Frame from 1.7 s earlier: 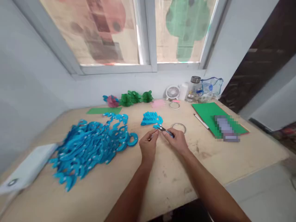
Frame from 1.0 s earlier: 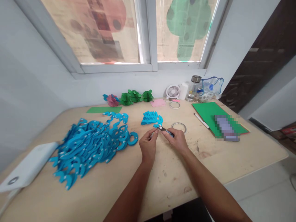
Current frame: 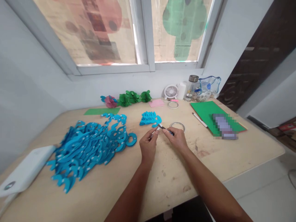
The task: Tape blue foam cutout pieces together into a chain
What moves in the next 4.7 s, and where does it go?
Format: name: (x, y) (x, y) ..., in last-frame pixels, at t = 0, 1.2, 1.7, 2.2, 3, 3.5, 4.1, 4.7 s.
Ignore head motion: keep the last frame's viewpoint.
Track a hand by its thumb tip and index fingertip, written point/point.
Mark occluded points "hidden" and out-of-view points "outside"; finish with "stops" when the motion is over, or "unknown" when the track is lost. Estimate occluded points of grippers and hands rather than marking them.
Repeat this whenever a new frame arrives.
small thread snips: (166, 130) (175, 124) (169, 128) (164, 132) (163, 134) (170, 128) (173, 128) (175, 128)
left hand: (158, 132)/(157, 129) (180, 133)/(181, 132) (161, 132)/(159, 129) (157, 132)/(156, 129) (156, 132)/(156, 131) (157, 133)/(156, 133) (158, 134)/(157, 134) (159, 135)/(158, 135)
right hand: (164, 130)/(165, 136) (173, 125)/(175, 128) (166, 130)/(170, 130) (162, 134)/(165, 134) (160, 135)/(164, 134) (169, 130)/(171, 130) (173, 131)/(174, 132) (175, 130)/(176, 130)

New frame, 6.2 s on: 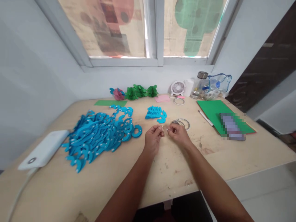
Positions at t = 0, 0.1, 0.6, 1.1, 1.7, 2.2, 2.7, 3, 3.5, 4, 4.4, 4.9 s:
curved blue foam cutout: (161, 121) (161, 121) (161, 121) (161, 121) (161, 122) (162, 126) (165, 132) (167, 137) (167, 141) (165, 136) (164, 131) (164, 133)
left hand: (163, 128)/(162, 128) (162, 127)/(162, 127) (162, 126)/(162, 125) (165, 123)/(163, 119) (161, 125)/(160, 125) (160, 122)/(158, 122) unknown
right hand: (169, 131)/(169, 134) (169, 130)/(169, 132) (175, 125)/(173, 124) (178, 124)/(174, 122) (177, 125)/(173, 123) (176, 126)/(173, 124) (175, 125)/(172, 124) (171, 125)/(170, 123) (168, 128)/(168, 122) (167, 128)/(168, 122) (168, 126)/(167, 126) (167, 127)/(166, 130)

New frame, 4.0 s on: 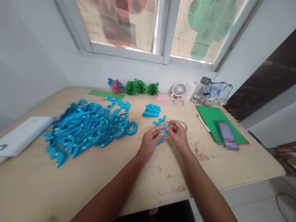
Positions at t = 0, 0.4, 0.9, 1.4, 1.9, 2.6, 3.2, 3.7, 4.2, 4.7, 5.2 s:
curved blue foam cutout: (162, 138) (162, 132) (161, 134) (158, 137) (158, 138) (157, 142) (158, 139) (156, 139) (156, 139) stops
left hand: (165, 134)/(166, 128) (162, 132)/(164, 127) (162, 133)/(165, 127) (163, 132)/(164, 128) (163, 133)/(165, 130) (163, 133)/(164, 129) (164, 133)/(163, 128) (162, 132)/(159, 127) (162, 132)/(159, 128) (164, 134)/(163, 127) (162, 134)/(161, 126)
right hand: (166, 129)/(167, 123) (168, 127)/(166, 128) (166, 129)/(164, 131) (165, 130)/(164, 133) (165, 131)/(164, 134) (164, 130)/(165, 132) (169, 127)/(167, 129) (163, 132)/(161, 132) (164, 133)/(162, 133) (164, 133)/(163, 134) (165, 131)/(164, 132)

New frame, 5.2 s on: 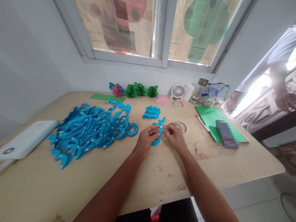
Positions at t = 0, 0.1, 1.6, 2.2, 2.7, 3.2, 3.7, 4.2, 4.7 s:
curved blue foam cutout: (158, 141) (158, 141) (158, 135) (156, 135) (159, 133) (158, 133) stops
left hand: (162, 134)/(161, 127) (162, 134)/(160, 127) (160, 133)/(160, 136) (158, 131)/(158, 133) (160, 133)/(161, 134) (160, 133)/(159, 134) (158, 132)/(158, 134) stops

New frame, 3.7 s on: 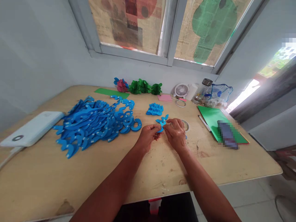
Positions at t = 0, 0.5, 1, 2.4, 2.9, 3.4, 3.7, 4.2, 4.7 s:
small thread snips: hidden hidden hidden (178, 119) (176, 123) (169, 126) (168, 125) (177, 122) (182, 123)
curved blue foam cutout: (161, 129) (160, 130) (160, 129) (157, 126) (151, 125) (151, 125) (151, 126) (151, 125) (153, 127)
left hand: (162, 128)/(162, 130) (163, 128)/(161, 131) (163, 127)/(160, 130) (160, 126)/(159, 126) (158, 125)/(158, 123) (159, 123)/(160, 125) (158, 124)/(158, 127) (159, 123)/(159, 127) (160, 126)/(160, 129)
right hand: (166, 128)/(163, 129) (165, 128)/(163, 129) (167, 129)/(163, 126) (173, 125)/(173, 121) (174, 125)/(169, 125) (169, 128)/(164, 128) (168, 128)/(164, 128) (173, 124)/(171, 125) (181, 126)/(178, 122)

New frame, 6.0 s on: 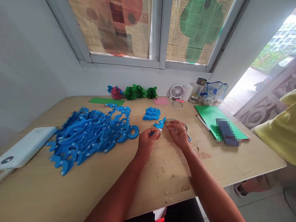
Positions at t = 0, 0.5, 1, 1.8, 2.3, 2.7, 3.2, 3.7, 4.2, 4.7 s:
curved blue foam cutout: (153, 133) (154, 134) (155, 134) (155, 134) (155, 134) (155, 134) (155, 134) (158, 137) stops
right hand: (170, 128)/(167, 128) (164, 132)/(162, 132) (165, 133)/(164, 133) (169, 130)/(168, 131) (166, 130)/(165, 124) (165, 132)/(164, 124) (167, 132)/(165, 123) (166, 133)/(162, 122) (165, 133)/(159, 124) (167, 132)/(165, 121)

